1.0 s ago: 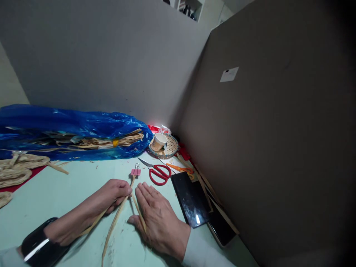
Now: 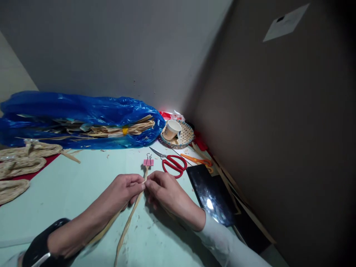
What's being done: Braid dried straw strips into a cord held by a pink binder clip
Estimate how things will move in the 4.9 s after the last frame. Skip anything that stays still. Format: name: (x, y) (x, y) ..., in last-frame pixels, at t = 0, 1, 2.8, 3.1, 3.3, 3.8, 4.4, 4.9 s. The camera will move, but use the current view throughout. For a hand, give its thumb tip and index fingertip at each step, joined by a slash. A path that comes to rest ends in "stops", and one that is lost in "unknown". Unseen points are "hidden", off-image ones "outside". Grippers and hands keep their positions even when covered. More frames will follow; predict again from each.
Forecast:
tan straw strip with curled tip: hidden hidden hidden hidden hidden (211, 192) (202, 199) (166, 191)
long pale straw strip: hidden hidden hidden hidden hidden (201, 168) (194, 191) (164, 208)
left hand: (149, 184)/(144, 191) (147, 195)/(146, 208) unknown
right hand: (147, 181)/(146, 189) (149, 181)/(149, 193) (183, 171)/(184, 177) (225, 179)/(220, 176) (231, 172)/(220, 164) (205, 174)/(201, 172) (196, 178)/(186, 176) (181, 187)/(179, 191)

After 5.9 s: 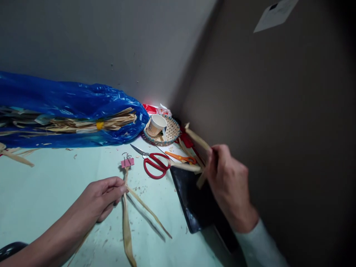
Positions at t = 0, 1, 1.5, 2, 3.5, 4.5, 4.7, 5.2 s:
tan straw strip with curled tip: (207, 148) (145, 200) (147, 204) (146, 207) (154, 229) hidden hidden hidden
long pale straw strip: (196, 169) (190, 193) stops
left hand: (133, 186)/(122, 196) (131, 187)/(128, 194) (131, 187)/(129, 187) (131, 188)/(129, 187) (129, 193)/(125, 195) (135, 192)/(129, 195) (133, 189)/(127, 196) (132, 185)/(129, 198)
right hand: (207, 153)/(206, 158) (147, 202)/(154, 215) (156, 215)/(156, 219) unknown

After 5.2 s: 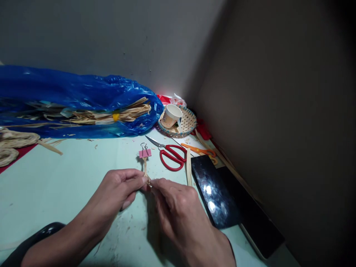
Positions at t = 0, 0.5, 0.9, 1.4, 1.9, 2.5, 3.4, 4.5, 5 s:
long pale straw strip: (189, 177) (189, 177) (189, 164) (187, 162) (195, 145) (217, 142) stops
left hand: (151, 176)/(148, 189) (151, 174)/(148, 189) (153, 177)/(148, 186) (151, 179)/(147, 184) (152, 178)/(147, 187) (149, 181)/(146, 184) (144, 183)/(140, 195) (157, 181)/(146, 191) (152, 184)/(142, 199)
right hand: (156, 195)/(147, 199) (141, 205)/(136, 205) (186, 181)/(184, 181) (192, 182)/(183, 173) (205, 161)/(198, 160) (146, 177)/(142, 176) (147, 180)/(144, 191) (145, 183)/(144, 198) (156, 191)/(155, 203)

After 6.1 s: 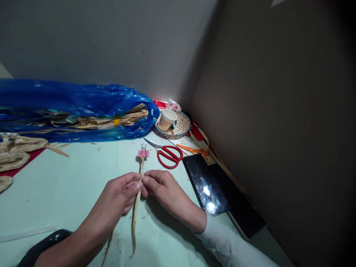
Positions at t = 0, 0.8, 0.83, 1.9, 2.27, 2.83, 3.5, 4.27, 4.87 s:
tapered tan straw strip: hidden hidden hidden hidden hidden hidden (204, 160) (161, 216) (146, 215)
left hand: (150, 183)/(144, 184) (147, 206)/(150, 215) (148, 209)/(150, 221) (150, 181)/(143, 187) (147, 180)/(141, 189) (148, 178)/(139, 192) (149, 177)/(142, 190) (149, 178)/(144, 187) (149, 180)/(143, 187)
right hand: (142, 178)/(147, 196) (143, 179)/(140, 191) (143, 178)/(140, 190) (153, 185)/(151, 194) (170, 179)/(168, 182) unknown

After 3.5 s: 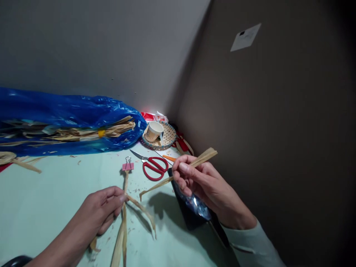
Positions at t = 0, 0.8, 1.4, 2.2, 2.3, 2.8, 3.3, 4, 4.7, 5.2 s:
tapered tan straw strip: (181, 173) (142, 232) (126, 233) (145, 238) (145, 236) (145, 238) (146, 237) hidden hidden hidden
left hand: (132, 191)/(124, 206) (132, 193)/(126, 202) (131, 194)/(125, 202) (131, 194)/(127, 201) (132, 193)/(126, 204) (133, 194)/(123, 206) (133, 192)/(124, 204) (134, 193)/(129, 204) (132, 201)/(127, 199) (125, 195)/(124, 185)
right hand: (180, 162)/(177, 170) (167, 252)/(135, 258) (135, 243)/(132, 254) (141, 209)/(143, 222) (142, 206)/(143, 219) (138, 210)/(138, 221) (129, 203)/(137, 208) (129, 211)/(128, 220) (123, 199)/(123, 210) (125, 197)/(132, 216)

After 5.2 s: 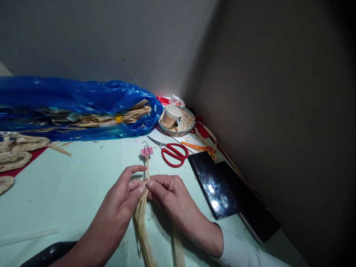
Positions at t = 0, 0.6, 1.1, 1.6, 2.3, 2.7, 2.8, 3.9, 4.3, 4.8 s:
straw braid with pink binder clip: (148, 180) (150, 183) (152, 181) (152, 183) (153, 184) (150, 185) (150, 185) (152, 183) (156, 182) (155, 183)
left hand: (148, 180)/(145, 170) (150, 206)/(152, 217) (152, 177)/(150, 176) (161, 184)/(154, 185) (159, 182)/(148, 195) (155, 183)/(143, 199) (156, 185)/(144, 199) (156, 193)/(150, 209) (145, 179)/(141, 188) (149, 179)/(145, 184)
right hand: (147, 182)/(157, 201) (149, 180)/(145, 197) (151, 184)/(156, 201) (152, 185)/(154, 206) (165, 187)/(164, 199) (158, 213)/(146, 208) (155, 208)/(147, 210) (153, 185)/(148, 200) (156, 183)/(154, 198) (154, 184)/(153, 199)

